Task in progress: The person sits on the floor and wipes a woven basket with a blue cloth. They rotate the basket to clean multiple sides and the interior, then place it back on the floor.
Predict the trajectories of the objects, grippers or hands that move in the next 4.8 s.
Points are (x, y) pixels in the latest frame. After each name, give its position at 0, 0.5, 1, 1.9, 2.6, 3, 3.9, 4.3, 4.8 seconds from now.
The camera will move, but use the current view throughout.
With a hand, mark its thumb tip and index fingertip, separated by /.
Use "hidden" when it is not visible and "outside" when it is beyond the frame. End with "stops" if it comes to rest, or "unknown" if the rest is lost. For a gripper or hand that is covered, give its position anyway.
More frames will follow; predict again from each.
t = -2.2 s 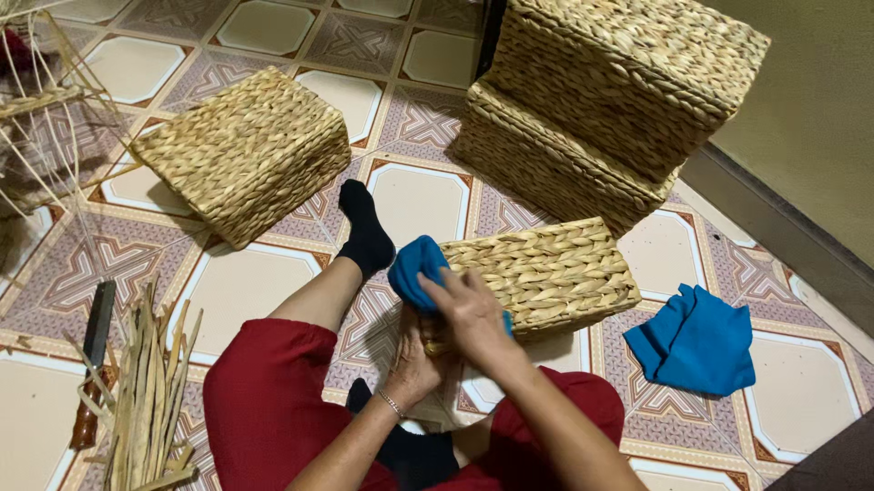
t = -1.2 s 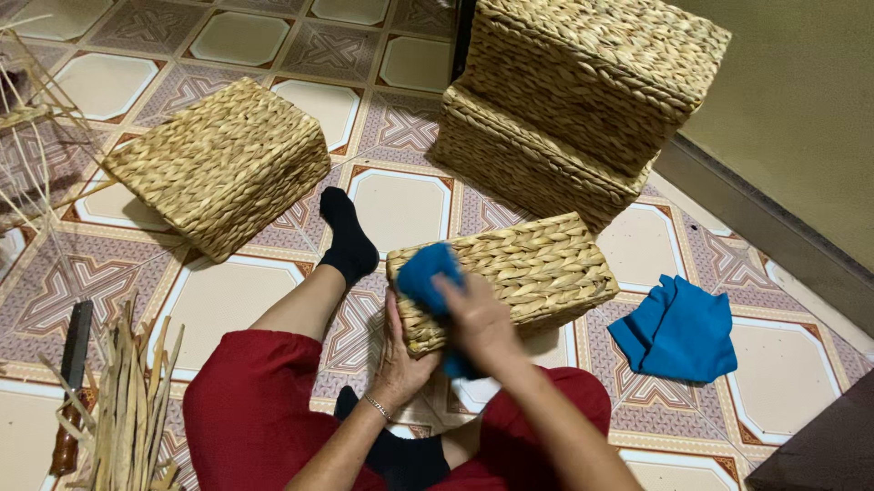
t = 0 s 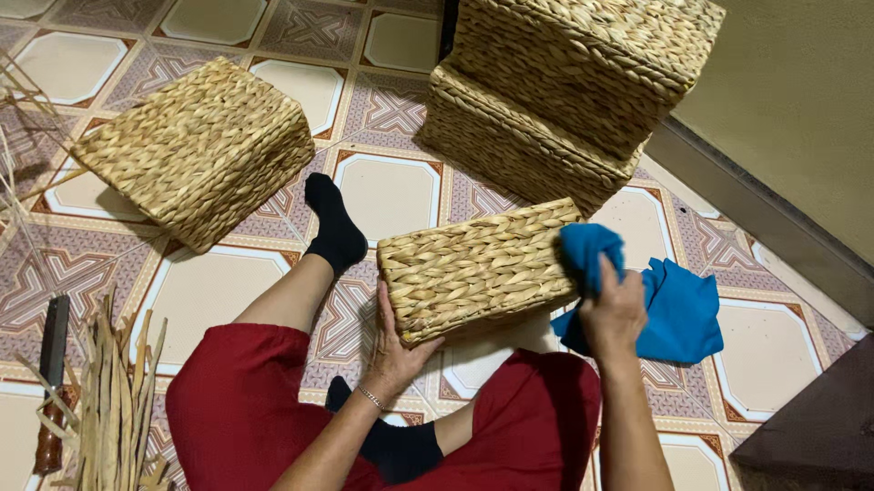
small woven basket with handle slots: (481, 273) (497, 270) (490, 274) (505, 247) (488, 293) (511, 324) (520, 315) (479, 318) (460, 287)
blue wiping cloth: (587, 266) (414, 319) (600, 285) (604, 248) (436, 356) (482, 331) (478, 337) (567, 275) (473, 284)
left hand: (444, 341)/(377, 282) (438, 335)/(393, 282) (445, 338)/(383, 277) (398, 313)/(378, 287) (390, 261)/(405, 256) (436, 275)/(434, 293) (442, 269)/(440, 282) (433, 252)/(428, 275) (426, 223)/(420, 253)
right hand: (588, 293)/(597, 254) (432, 359)/(416, 321) (609, 303)/(622, 275) (608, 296)/(626, 260) (438, 425)/(449, 365) (494, 371)/(501, 341) (497, 363)/(497, 339) (561, 274)/(580, 264) (477, 292)/(490, 275)

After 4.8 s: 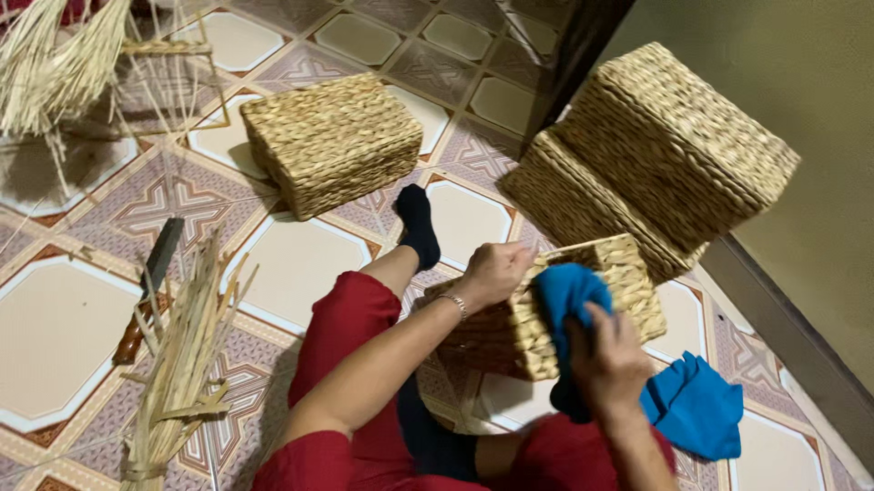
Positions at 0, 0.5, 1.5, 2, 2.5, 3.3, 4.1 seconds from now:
small woven basket with handle slots: (553, 311) (537, 292) (535, 275) (555, 274) (564, 267) (550, 278) (528, 293)
blue wiping cloth: (569, 311) (624, 261) (615, 230) (528, 251) (529, 257) (585, 255) (592, 255)
left hand: (532, 249)/(515, 273) (517, 231)/(509, 251) (489, 240)/(478, 266) (486, 235)/(476, 263) (484, 232)/(481, 256) (483, 235)/(477, 260) (488, 252)/(489, 269)
right hand: (570, 319)/(589, 307) (620, 249)/(646, 243) (611, 226)/(628, 221) (548, 278)/(550, 250) (538, 287)/(532, 253) (582, 241)/(595, 240) (584, 241)/(602, 236)

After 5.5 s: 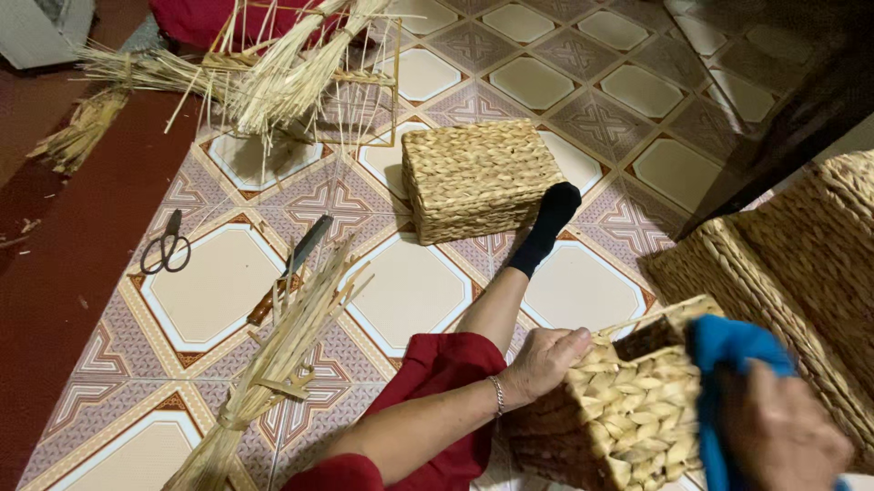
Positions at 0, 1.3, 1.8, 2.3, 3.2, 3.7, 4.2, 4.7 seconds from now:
small woven basket with handle slots: (625, 406) (667, 385) (646, 391) (673, 388) (640, 414) (667, 437) (653, 357) (634, 333)
blue wiping cloth: (731, 375) (637, 382) (784, 375) (617, 373) (798, 446) outside (622, 383) (746, 369)
left hand: (589, 337)/(582, 357) (575, 321)/(572, 347) (580, 331)/(566, 356) (569, 318)/(568, 347) (657, 358)/(641, 362) (666, 362)/(651, 376) (554, 293)/(571, 295) (597, 272)/(575, 295)
right hand: (730, 382)/(754, 370) (642, 431)/(643, 402) (791, 350)/(812, 365) (623, 423)/(633, 388) (819, 397)/(791, 395) outside/(845, 432) (628, 390)/(647, 372) (763, 352)/(783, 357)

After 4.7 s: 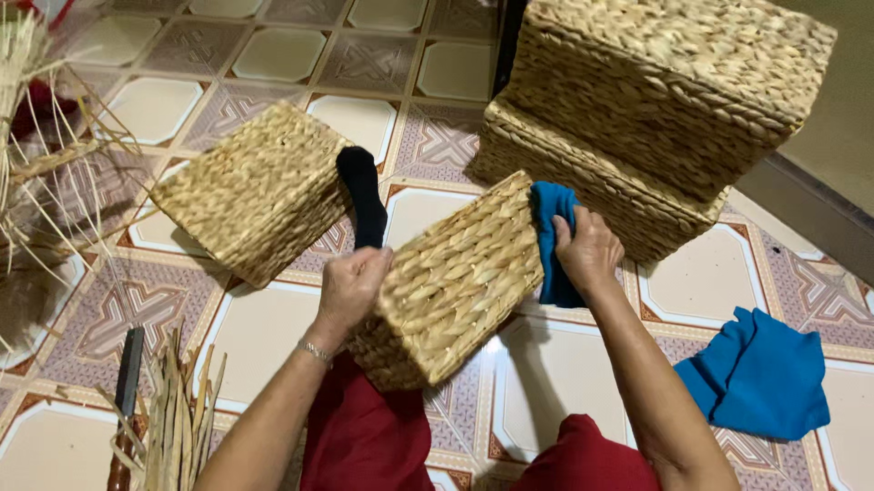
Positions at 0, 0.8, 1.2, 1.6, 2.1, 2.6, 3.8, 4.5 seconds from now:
small woven basket with handle slots: (448, 280) (448, 289) (466, 279) (445, 291) (463, 280) (446, 291) (457, 285) (456, 280)
blue wiping cloth: (554, 239) (559, 240) (390, 310) (534, 240) (404, 286) (544, 234) (478, 263) (567, 254)
left hand: (384, 249)/(382, 282) (383, 246)/(376, 280) (372, 238)/(360, 275) (372, 239)/(361, 279) (355, 233)/(360, 270) (372, 242)/(361, 276) (365, 237)/(358, 277) (372, 236)/(364, 270)
right hand: (556, 217)/(572, 211) (561, 219)/(578, 211) (395, 346)/(400, 319) (529, 230)/(546, 224) (413, 314)/(413, 301) (543, 214)/(560, 209) (475, 279)/(487, 270) (574, 242)/(590, 233)

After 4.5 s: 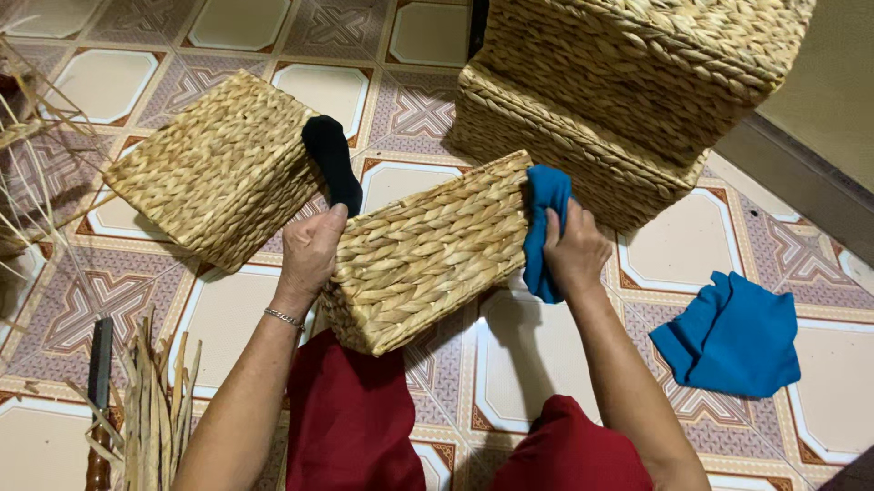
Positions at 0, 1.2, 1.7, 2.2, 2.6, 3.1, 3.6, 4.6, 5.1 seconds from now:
small woven basket with handle slots: (430, 255) (427, 236) (414, 232) (444, 256) (466, 295) (480, 288) (474, 287) (466, 286) (478, 297)
blue wiping cloth: (545, 225) (414, 278) (559, 245) (572, 242) (579, 227) (416, 324) (493, 252) (436, 264) (564, 275)
left hand: (339, 211)/(333, 247) (317, 192)/(308, 232) (300, 251)/(296, 229) (324, 250)/(335, 228) (365, 309)/(381, 298) (392, 319)/(407, 314) (377, 325)/(389, 312) (425, 341)/(405, 326) (413, 334)/(389, 324)
right hand: (552, 213)/(569, 203) (440, 292)/(436, 276) (568, 223)/(574, 218) (583, 212)/(579, 208) (570, 231)/(586, 216) (439, 335)/(428, 325) (490, 272)/(493, 255) (432, 276)/(439, 258) (556, 263)/(571, 252)

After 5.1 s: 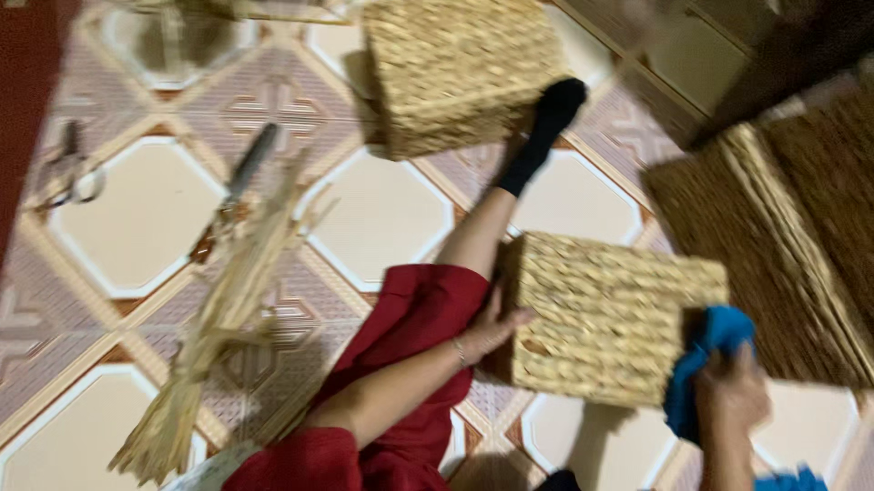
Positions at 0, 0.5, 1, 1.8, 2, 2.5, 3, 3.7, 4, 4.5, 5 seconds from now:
small woven basket with handle slots: (612, 321) (619, 313) (625, 313) (624, 311) (627, 312) (618, 322) (617, 314) (628, 307) (612, 313) (626, 308) (627, 309)
blue wiping cloth: (707, 357) (599, 341) (597, 347) (603, 335) (563, 322) (696, 290) (568, 294) (578, 340) (741, 393) (599, 360) (656, 355)
left hand: (532, 313)/(498, 282) (531, 305)/(516, 274) (531, 307)/(519, 273) (530, 303)/(522, 274) (525, 297)/(520, 270) (530, 299)/(520, 271) (503, 287)/(520, 289) (524, 292)/(521, 271) stops
right hand: (710, 342)/(732, 342) (600, 367)/(618, 339) (586, 371)/(602, 351) (595, 362)/(599, 348) (579, 346)/(580, 320) (681, 291)/(715, 274) (580, 325)/(582, 292) (604, 370)/(593, 335) (742, 388)/(775, 386) (601, 394)/(624, 362) (641, 379)/(665, 359)

